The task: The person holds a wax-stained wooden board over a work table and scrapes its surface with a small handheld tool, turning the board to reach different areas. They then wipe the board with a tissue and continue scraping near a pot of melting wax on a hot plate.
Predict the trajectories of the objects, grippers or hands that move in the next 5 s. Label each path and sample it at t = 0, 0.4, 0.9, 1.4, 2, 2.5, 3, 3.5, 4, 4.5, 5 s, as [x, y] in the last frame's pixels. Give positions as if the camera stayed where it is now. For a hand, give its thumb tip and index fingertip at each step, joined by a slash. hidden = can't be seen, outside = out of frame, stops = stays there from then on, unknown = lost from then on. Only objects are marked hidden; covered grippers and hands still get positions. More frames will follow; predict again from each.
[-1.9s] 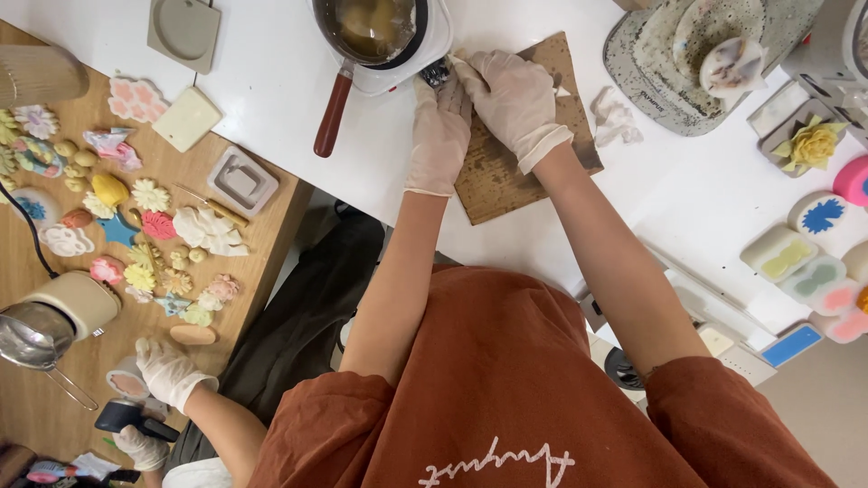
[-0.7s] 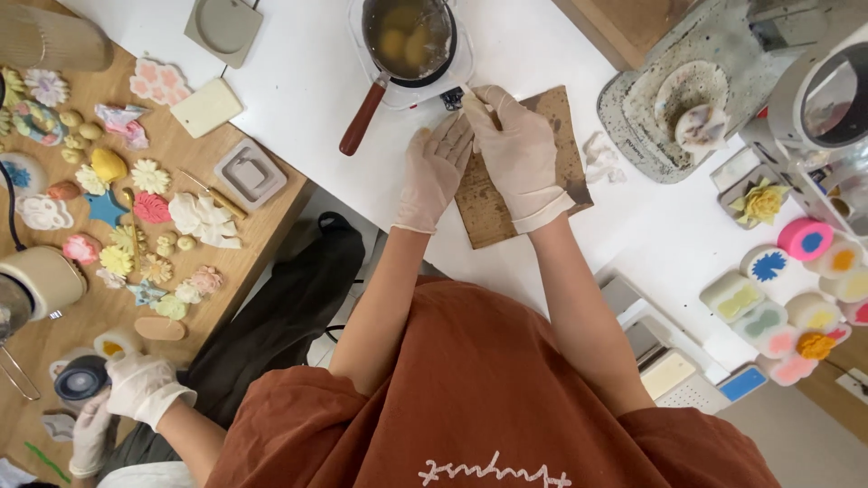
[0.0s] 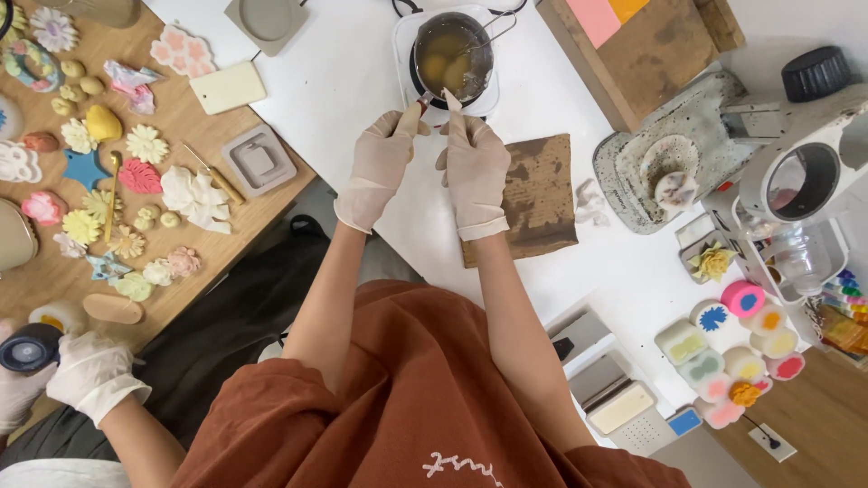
small metal scraping tool: [450, 100] [454, 133] [464, 105] [464, 129] [526, 136] [520, 128] stops
small steel saucepan with wooden handle: [452, 57] [447, 57] [452, 56] [456, 59] [487, 63] stops
left hand: [415, 111]/[425, 129] [416, 108]/[425, 137] [426, 112]/[434, 140] [428, 115]/[435, 143] [398, 165]/[412, 170] [485, 126]/[496, 121] [494, 119]/[501, 110] [494, 116]/[503, 115] [487, 116]/[501, 118] [492, 113]/[503, 115] [484, 112]/[503, 118]
right hand: [454, 116]/[441, 131] [456, 146]/[446, 151] [469, 115]/[467, 122] [468, 134]/[474, 142] [528, 146]/[532, 137] [526, 138]/[527, 129] [523, 136]/[525, 130] [524, 137]/[528, 129] [533, 136]/[531, 121] [528, 115]/[551, 128] [536, 123]/[549, 125]

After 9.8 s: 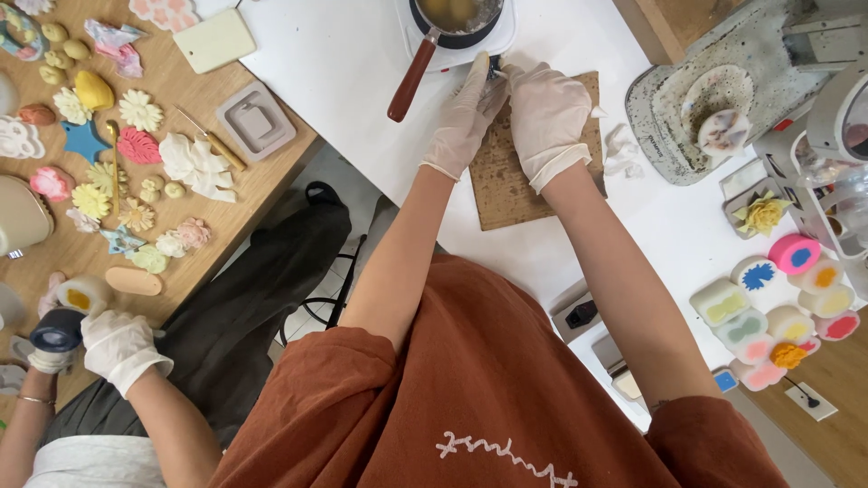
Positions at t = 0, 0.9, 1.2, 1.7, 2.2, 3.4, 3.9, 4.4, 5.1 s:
right hand: [518, 73]/[535, 89] [518, 70]/[542, 84] [519, 71]/[541, 85] [518, 73]/[543, 90] [516, 86]/[521, 80] [519, 95]/[523, 78] stops

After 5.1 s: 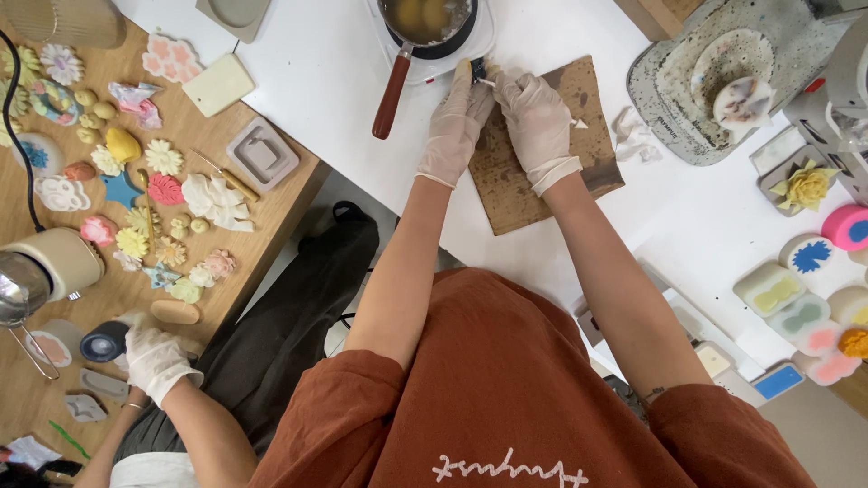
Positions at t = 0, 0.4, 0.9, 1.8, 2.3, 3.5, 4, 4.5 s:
small metal scraping tool: [487, 83] [484, 87] [485, 85] [481, 82] [477, 73] [459, 88] stops
left hand: [461, 68]/[479, 67] [463, 69]/[479, 71] [461, 70]/[481, 71] [455, 80]/[473, 69] [456, 79]/[470, 69] [447, 79]/[466, 72] stops
right hand: [503, 95]/[504, 81] [500, 89]/[502, 80] [498, 90]/[500, 82] [494, 88]/[495, 78] [490, 86]/[494, 70] [480, 93]/[489, 87] stops

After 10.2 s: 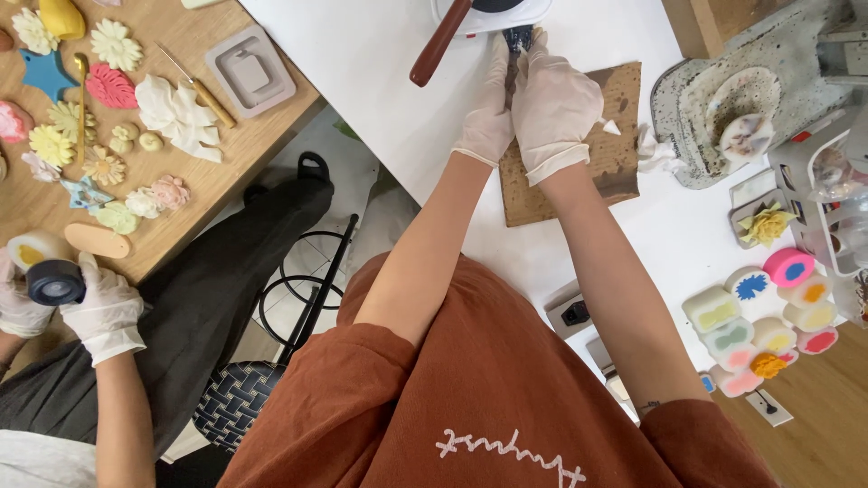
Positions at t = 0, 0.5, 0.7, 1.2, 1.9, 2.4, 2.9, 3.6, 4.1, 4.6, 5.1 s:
small metal scraping tool: [523, 52] [525, 47] [522, 55] [521, 50] [532, 55] [549, 119] [566, 167] [593, 198] [571, 37] [541, 18] [540, 34]
left hand: [501, 54]/[521, 40] [497, 47]/[517, 42] [497, 48]/[516, 44] [497, 51]/[514, 43] [507, 55]/[519, 50] [527, 73]/[530, 69] [524, 67]/[534, 65] [533, 126]/[544, 141] outside outside outside
right hand: [525, 59]/[542, 66] [532, 57]/[545, 41] [529, 63]/[543, 58] [542, 55]/[557, 71] [545, 76]/[561, 84] [549, 132]/[564, 134] [563, 176]/[574, 178] [589, 206]/[595, 202] [561, 71]/[564, 55] [539, 47]/[545, 40] [543, 59]/[544, 55]

